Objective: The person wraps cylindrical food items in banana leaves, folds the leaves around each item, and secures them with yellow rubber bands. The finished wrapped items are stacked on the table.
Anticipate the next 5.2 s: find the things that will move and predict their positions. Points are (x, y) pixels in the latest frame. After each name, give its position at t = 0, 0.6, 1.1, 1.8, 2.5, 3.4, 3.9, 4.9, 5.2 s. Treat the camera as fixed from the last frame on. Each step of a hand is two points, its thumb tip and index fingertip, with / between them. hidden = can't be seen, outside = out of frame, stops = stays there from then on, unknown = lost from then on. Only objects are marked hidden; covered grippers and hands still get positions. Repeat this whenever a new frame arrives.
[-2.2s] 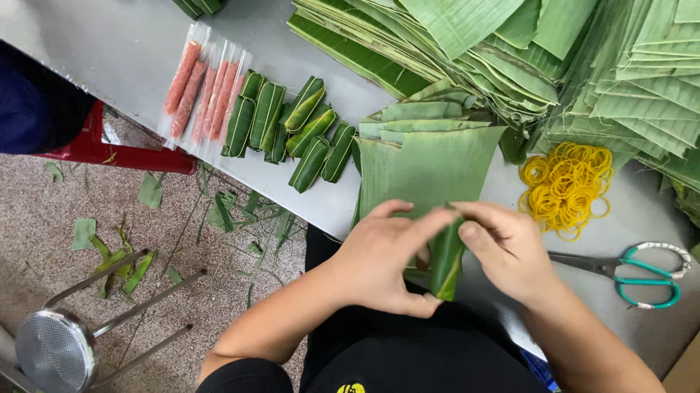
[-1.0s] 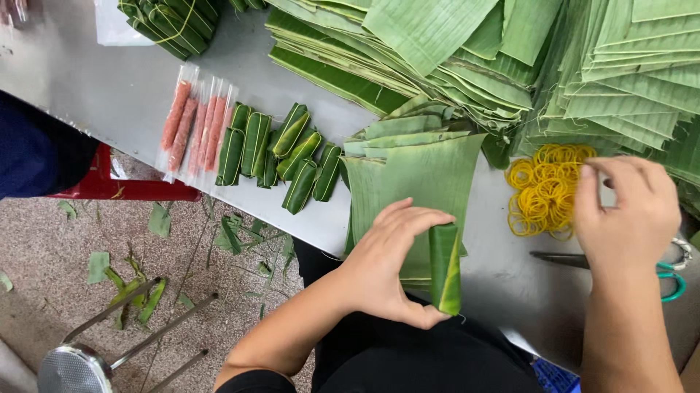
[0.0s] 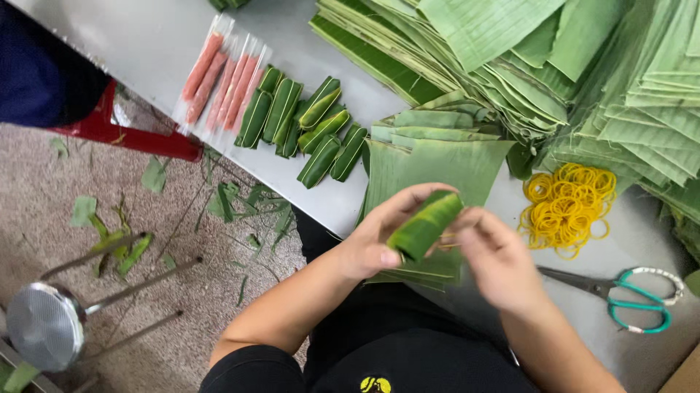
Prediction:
banana leaf wrapped roll: (424, 226) (421, 226) (406, 212) (425, 229) (398, 241) (238, 145) (303, 127) hidden hidden
bunch of banana leaf wrapped rolls: (303, 122) (303, 122) (303, 122) (303, 122) (303, 122) (292, 112) (324, 135) (440, 190) (443, 177)
yellow rubber band: (450, 236) (449, 211) (436, 224) (420, 239) (405, 242) hidden hidden hidden hidden
left hand: (401, 268)/(446, 192) (411, 264)/(410, 176) (383, 222)/(412, 174) (442, 269)/(416, 187) (402, 288)/(414, 197) (270, 133)/(223, 110) (325, 135)/(289, 106) (434, 261)/(373, 133) (446, 233)/(378, 117)
right hand: (468, 227)/(464, 229) (501, 250)/(462, 221) (419, 272)/(418, 259) (441, 272)/(418, 242) (429, 233)/(420, 216) (335, 130)/(325, 108) (339, 159)/(369, 132) (430, 238)/(497, 129) (454, 236)/(499, 113)

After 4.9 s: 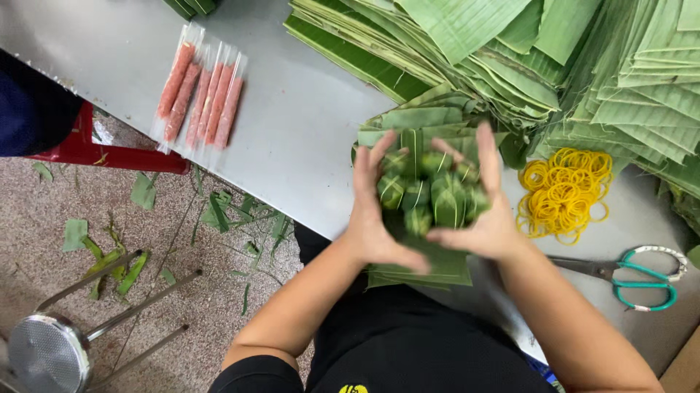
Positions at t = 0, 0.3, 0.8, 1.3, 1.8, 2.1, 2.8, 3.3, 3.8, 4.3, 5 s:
bunch of banana leaf wrapped rolls: (430, 190) (434, 176) (441, 216) (429, 207) (399, 214) (294, 266) (283, 237) (303, 211) (312, 210) (307, 214) (300, 219)
yellow rubber band: hidden hidden hidden hidden hidden hidden hidden (555, 186) (421, 171) (365, 207) (303, 248)
left hand: (430, 263)/(357, 139) (439, 235)/(361, 121) (435, 308)/(402, 160) (424, 284)/(402, 158) (405, 284)/(371, 164) (362, 308)/(262, 249) (329, 254)/(242, 233) (333, 241)/(262, 193) (340, 236)/(263, 180) (323, 234)/(285, 192) (336, 235)/(260, 202)
right hand: (424, 240)/(482, 124) (448, 236)/(483, 108) (441, 278)/(503, 165) (425, 263)/(483, 145) (406, 277)/(417, 158) (349, 300)/(277, 199) (500, 188)/(513, 172) (554, 187)/(570, 188) (435, 173)/(440, 163) (267, 228)/(271, 224) (276, 179)/(276, 175)

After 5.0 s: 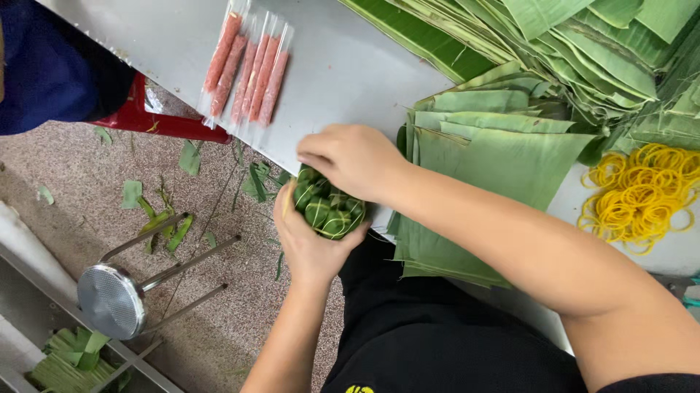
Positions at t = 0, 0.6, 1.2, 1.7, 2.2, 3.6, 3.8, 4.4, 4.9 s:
bunch of banana leaf wrapped rolls: (329, 202) (321, 223) (339, 164) (338, 163) (345, 172) hidden hidden hidden hidden
yellow rubber band: (331, 231) (329, 247) hidden hidden hidden hidden hidden hidden hidden
large banana leaf sheet: (547, 13) (547, 13) (547, 13) (547, 13) (547, 13) (547, 13) (547, 13) outside outside
left hand: (366, 220)/(290, 182) (356, 247)/(274, 220) (373, 201)/(305, 144) (379, 198)/(307, 145) (361, 210)/(314, 123) unknown
right hand: (306, 158)/(307, 154) (361, 207)/(334, 198) (335, 136)/(347, 124) (343, 130)/(323, 117) (366, 210)/(324, 141) (444, 227)/(435, 199) (448, 205)/(443, 181) outside (439, 126)/(419, 118)

